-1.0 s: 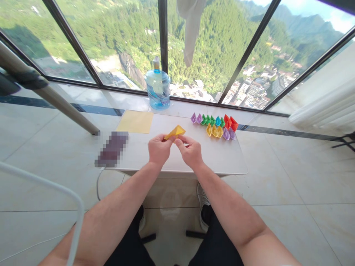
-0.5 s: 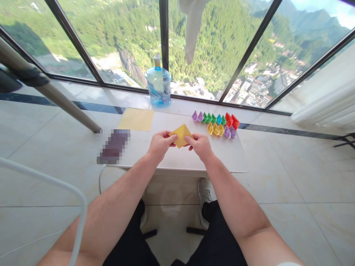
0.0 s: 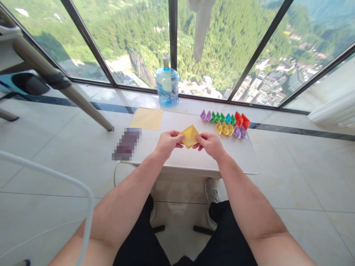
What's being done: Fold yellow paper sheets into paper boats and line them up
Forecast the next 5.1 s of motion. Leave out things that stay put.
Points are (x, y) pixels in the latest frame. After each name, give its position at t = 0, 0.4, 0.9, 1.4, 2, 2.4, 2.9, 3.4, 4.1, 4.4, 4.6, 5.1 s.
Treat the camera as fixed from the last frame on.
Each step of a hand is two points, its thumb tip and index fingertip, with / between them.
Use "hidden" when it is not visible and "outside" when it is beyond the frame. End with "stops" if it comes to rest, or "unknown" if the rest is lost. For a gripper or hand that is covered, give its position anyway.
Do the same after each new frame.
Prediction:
right hand: (192, 137)/(193, 140) (194, 137)/(192, 139) (195, 140)/(190, 136) (198, 143)/(192, 142) (190, 137)/(190, 138) (189, 138)/(190, 138) (194, 133)/(192, 136) (193, 134)/(192, 132) (193, 135)/(193, 137) (192, 136)/(193, 139) (192, 136)/(192, 139) (196, 134)/(196, 137)

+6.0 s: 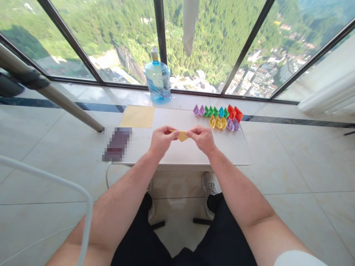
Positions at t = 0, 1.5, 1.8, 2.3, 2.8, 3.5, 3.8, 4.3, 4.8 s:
left hand: (181, 130)/(177, 131) (183, 138)/(184, 129) (181, 136)/(182, 131) (182, 132)/(180, 127) (187, 128)/(182, 125) (188, 129)/(185, 123) (188, 128)/(186, 124) (185, 128)/(183, 127) (184, 127)/(182, 127)
right hand: (186, 132)/(187, 134) (186, 134)/(184, 132) (185, 133)/(184, 132) (187, 131)/(185, 127) (188, 132)/(184, 126) (185, 128)/(184, 124) (185, 128)/(184, 125) (186, 130)/(187, 128) (185, 133)/(186, 133)

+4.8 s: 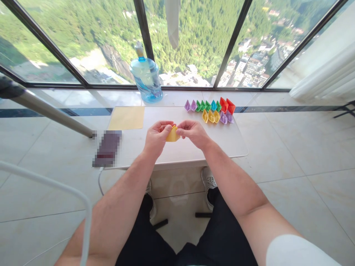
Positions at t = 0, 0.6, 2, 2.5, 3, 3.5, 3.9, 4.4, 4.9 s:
left hand: (174, 125)/(173, 125) (169, 132)/(167, 130) (172, 130)/(170, 124) (179, 131)/(172, 126) (179, 130)/(174, 130) (178, 130)/(175, 130) (177, 130)/(174, 130) (180, 135)/(177, 135) (181, 133)/(177, 135)
right hand: (175, 131)/(178, 131) (172, 130)/(175, 132) (172, 128)/(174, 126) (175, 128)/(174, 124) (174, 128)/(173, 125) (173, 128)/(173, 126) (173, 128)/(173, 126) (175, 126)/(177, 124) (175, 126)/(177, 127)

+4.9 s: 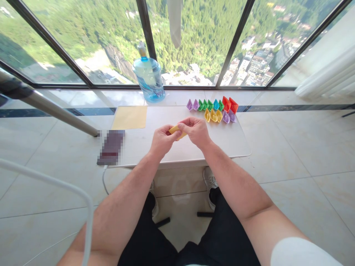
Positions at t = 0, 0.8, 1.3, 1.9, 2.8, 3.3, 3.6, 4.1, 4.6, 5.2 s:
yellow folded paper boat: (177, 131) (177, 131) (171, 126) (172, 126) (174, 127) (175, 126) (176, 127) stops
left hand: (183, 132)/(180, 134) (183, 136)/(182, 136) (178, 128)/(172, 128) (178, 127)/(174, 124) (171, 127)/(169, 121) (173, 128)/(171, 125) (173, 129)/(170, 127) (176, 130)/(175, 128) (173, 124)/(170, 128) (174, 125)/(167, 127)

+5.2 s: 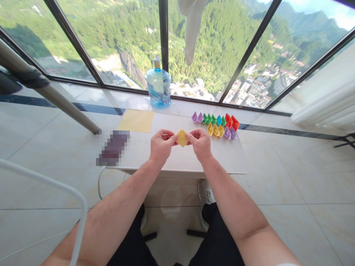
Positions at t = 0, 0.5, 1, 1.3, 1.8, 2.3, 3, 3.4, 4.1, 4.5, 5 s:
left hand: (181, 134)/(173, 135) (182, 136)/(176, 132) (183, 135)/(177, 132) (179, 134)/(176, 135) (182, 135)/(175, 134) (178, 138)/(175, 135) (182, 141)/(179, 140) (179, 142)/(177, 138) (182, 142)/(179, 140) (182, 140)/(178, 138) (180, 138)/(177, 139)
right hand: (185, 133)/(190, 135) (180, 137)/(184, 135) (183, 136)/(186, 135) (183, 135)/(186, 134) (180, 137)/(183, 136) (184, 141)/(182, 136) (183, 139)/(182, 139) (185, 142)/(182, 139) (180, 142)/(182, 142) (182, 140)/(181, 139) (181, 144)/(180, 138)

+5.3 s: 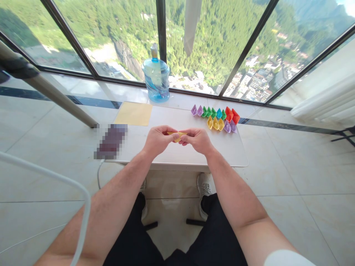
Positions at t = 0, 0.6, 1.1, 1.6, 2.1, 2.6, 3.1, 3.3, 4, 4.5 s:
left hand: (181, 135)/(178, 134) (178, 135)/(177, 137) (180, 133)/(178, 128) (178, 131)/(177, 130) (176, 129)/(175, 131) (179, 130)/(176, 135) (180, 133)/(181, 130) (181, 136)/(181, 131) (181, 136)/(182, 135) (182, 139)/(180, 129)
right hand: (179, 137)/(177, 134) (178, 138)/(177, 137) (182, 131)/(183, 136) (183, 131)/(182, 137) (182, 131)/(182, 138) (180, 133)/(182, 139) (178, 134)/(179, 133) (178, 135)/(180, 135) (176, 140)/(181, 136) (181, 136)/(184, 132)

